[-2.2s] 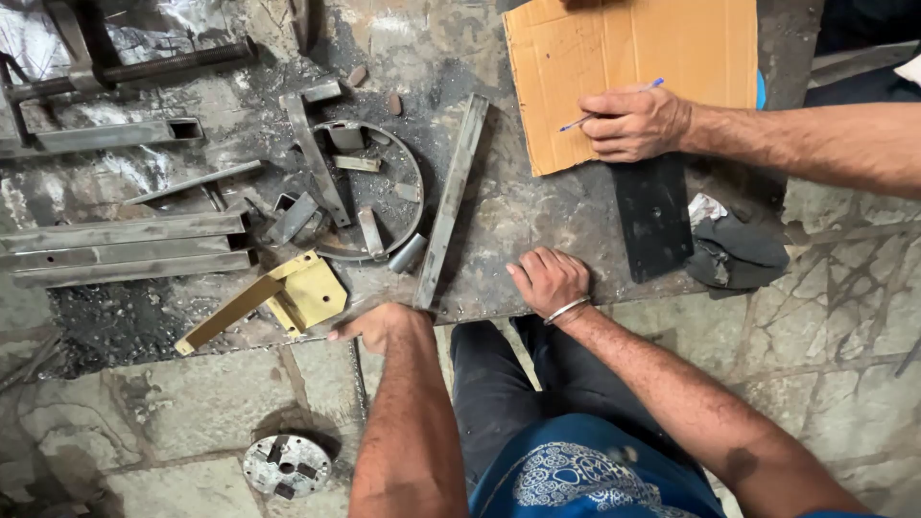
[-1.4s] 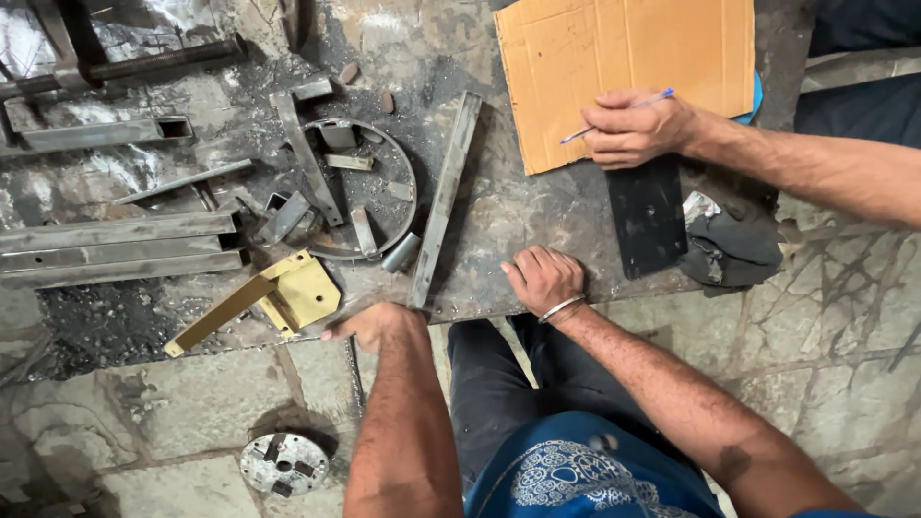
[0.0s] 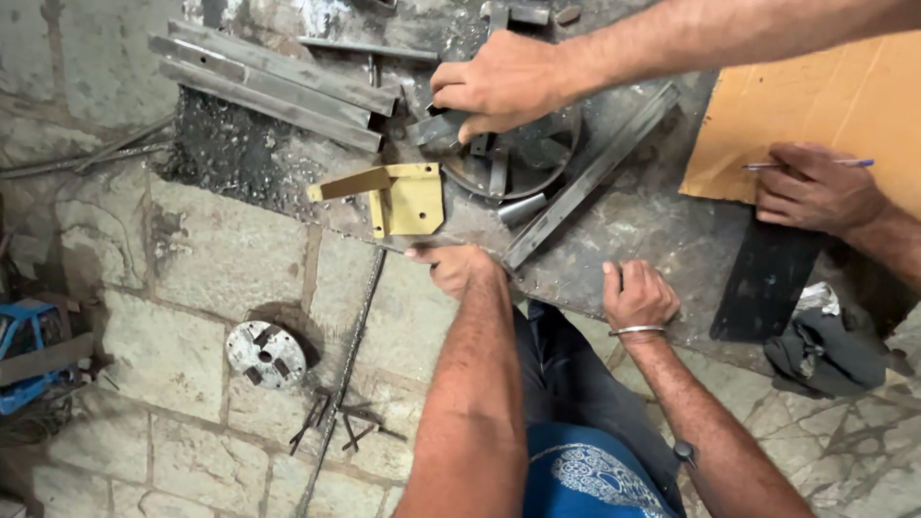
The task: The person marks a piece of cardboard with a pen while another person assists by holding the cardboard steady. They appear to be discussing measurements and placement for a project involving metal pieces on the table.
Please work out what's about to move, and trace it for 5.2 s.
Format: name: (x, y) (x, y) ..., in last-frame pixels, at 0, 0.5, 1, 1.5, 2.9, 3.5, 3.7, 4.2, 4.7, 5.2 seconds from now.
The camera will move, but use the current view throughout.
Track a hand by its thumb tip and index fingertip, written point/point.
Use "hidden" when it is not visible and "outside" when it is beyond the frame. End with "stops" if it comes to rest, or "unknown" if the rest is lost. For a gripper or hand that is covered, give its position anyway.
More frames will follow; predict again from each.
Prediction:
blue-capped ballpoint pen: (809, 164) (818, 165) (811, 171) (813, 162) (824, 145) (820, 150) (832, 138) (842, 147) outside outside
small J-shaped steel bracket: (436, 129) (469, 93) (442, 64) (408, 49) (772, 105) (775, 103) (773, 102) (774, 99) (780, 94) (768, 103)

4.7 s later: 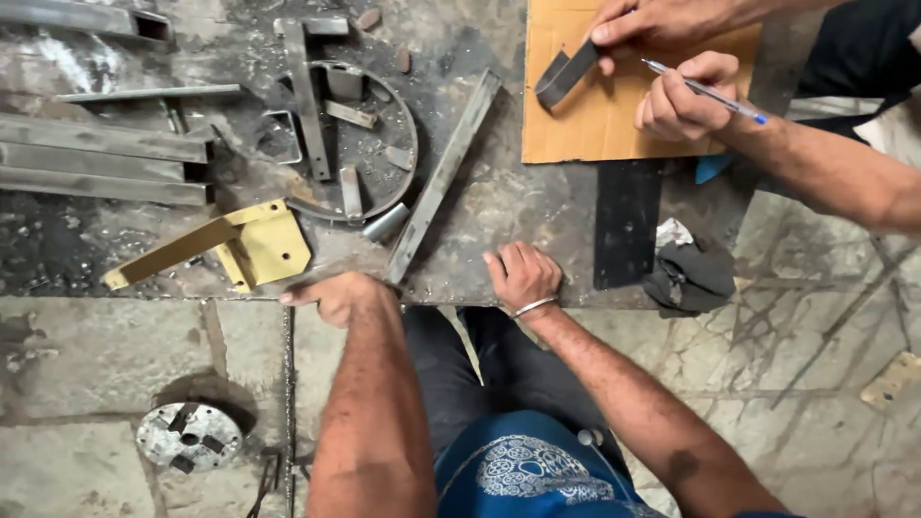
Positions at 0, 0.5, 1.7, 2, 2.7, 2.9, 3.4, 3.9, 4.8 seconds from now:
blue-capped ballpoint pen: (704, 91) (789, 151) (773, 71) (720, 57) (644, 95) (620, 99) (604, 115) (515, 183) (599, 64)
small J-shaped steel bracket: (566, 75) (558, 85) (491, 167) (491, 167) (491, 167) (491, 167) (491, 167) (482, 160) hidden

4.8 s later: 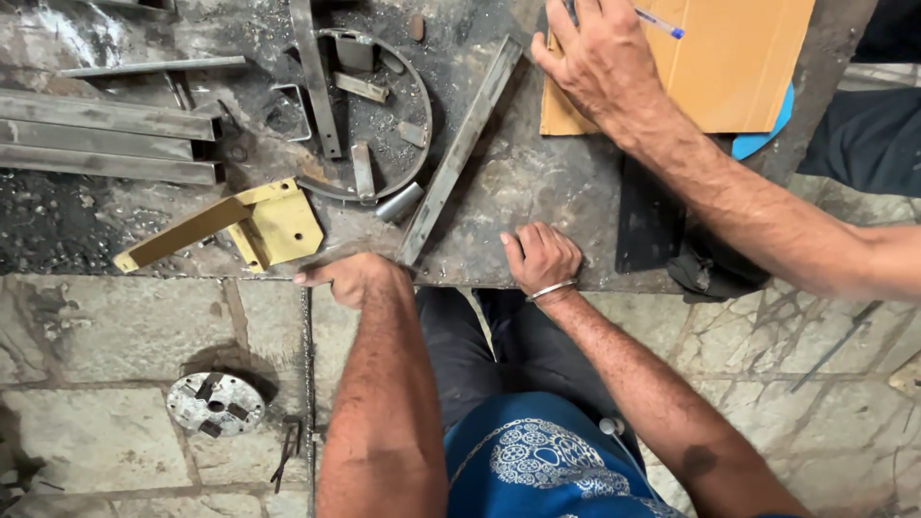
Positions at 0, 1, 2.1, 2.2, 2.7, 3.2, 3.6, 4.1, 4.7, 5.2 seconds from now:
blue-capped ballpoint pen: (648, 17) (674, 54) (632, 94) (670, 85) (653, 59) (641, 31) (625, 113) (653, 90) hidden hidden
small J-shaped steel bracket: hidden (579, 5) (579, 5) (579, 5) (579, 5) (587, 12) (572, 106) (548, 130) stops
left hand: (295, 270)/(362, 274) (300, 277)/(352, 270) (294, 272)/(359, 266) (296, 273)/(358, 264) (296, 279)/(355, 268) (293, 279)/(353, 267) (298, 300)/(356, 292) (336, 278)/(314, 275) outside outside
right hand: (503, 234)/(520, 237) (505, 235)/(523, 237) (507, 232)/(524, 235) (507, 232)/(524, 235) (525, 232)/(536, 230) (785, 198)/(797, 206) (780, 177)/(775, 203) (772, 141)/(766, 174) (774, 137)/(776, 176) (776, 137)/(776, 174)

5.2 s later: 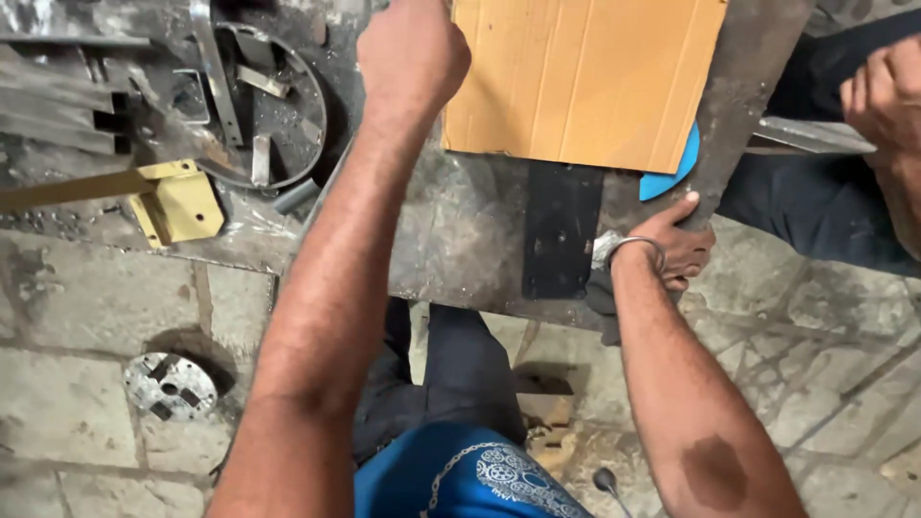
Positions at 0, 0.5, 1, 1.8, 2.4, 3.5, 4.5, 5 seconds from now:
blue-capped ballpoint pen: hidden (556, 28) (545, 48) (568, 55) (580, 69) (601, 47) (758, 87) (819, 90)
left hand: (503, 41)/(490, 34) (507, 43)/(498, 28) (337, 225)/(331, 211) (162, 258)/(194, 217) (173, 267)/(227, 267) (192, 268)/(250, 267) (197, 265)/(253, 259) (195, 264)/(253, 259)
right hand: (692, 194)/(701, 232) (683, 193)/(686, 238) (689, 196)/(693, 233) (690, 194)/(696, 234) (695, 206)/(702, 239) (540, 243)/(557, 230) (472, 87)/(494, 70) (478, 92)/(500, 72)

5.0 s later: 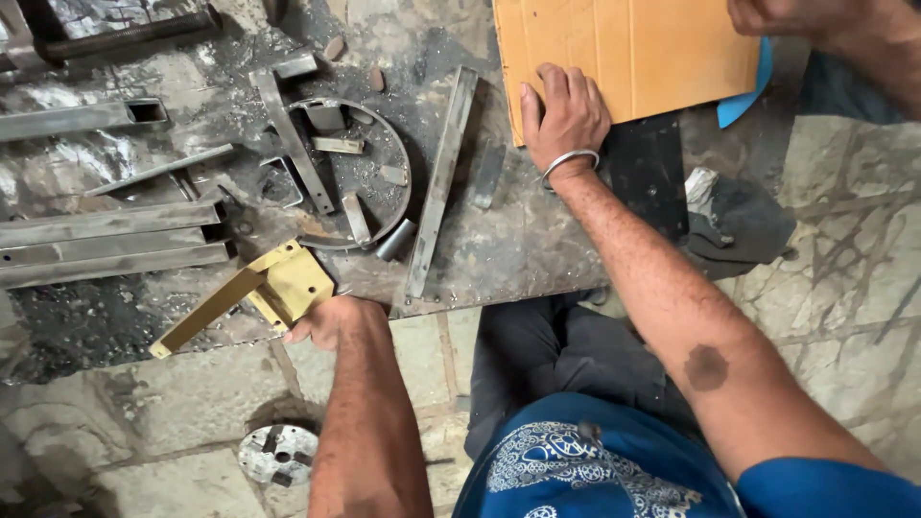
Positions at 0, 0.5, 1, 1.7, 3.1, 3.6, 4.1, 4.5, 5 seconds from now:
right hand: (521, 98)/(539, 73) (515, 108)/(529, 83) (545, 54)/(564, 19) (548, 49)/(567, 14) (601, 23)/outside (595, 32)/outside (594, 32)/outside (595, 29)/outside (594, 29)/outside

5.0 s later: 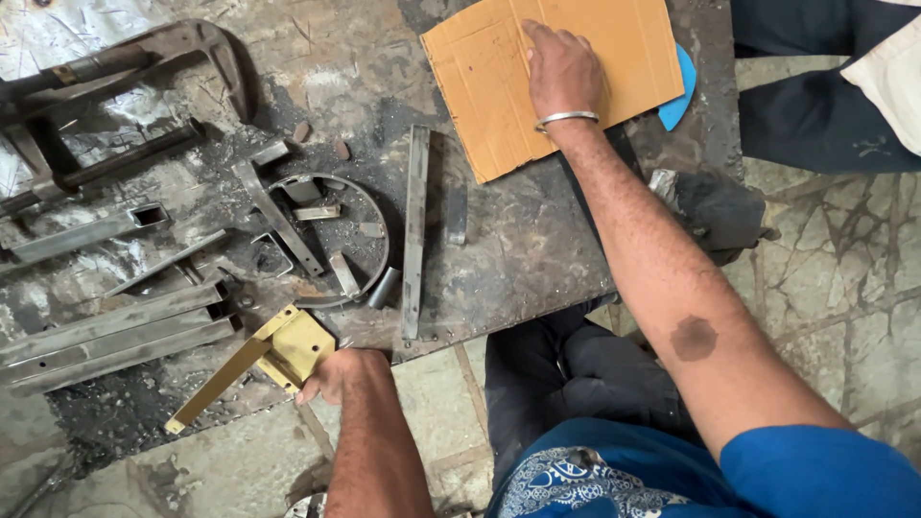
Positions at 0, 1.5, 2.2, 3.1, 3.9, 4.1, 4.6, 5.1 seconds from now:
right hand: (530, 55)/(529, 20) (524, 122)/(550, 72) (491, 90)/(518, 31) (489, 88)/(510, 56) (486, 89)/(507, 56) (495, 80)/(519, 35) (523, 59)/outside (522, 58)/outside

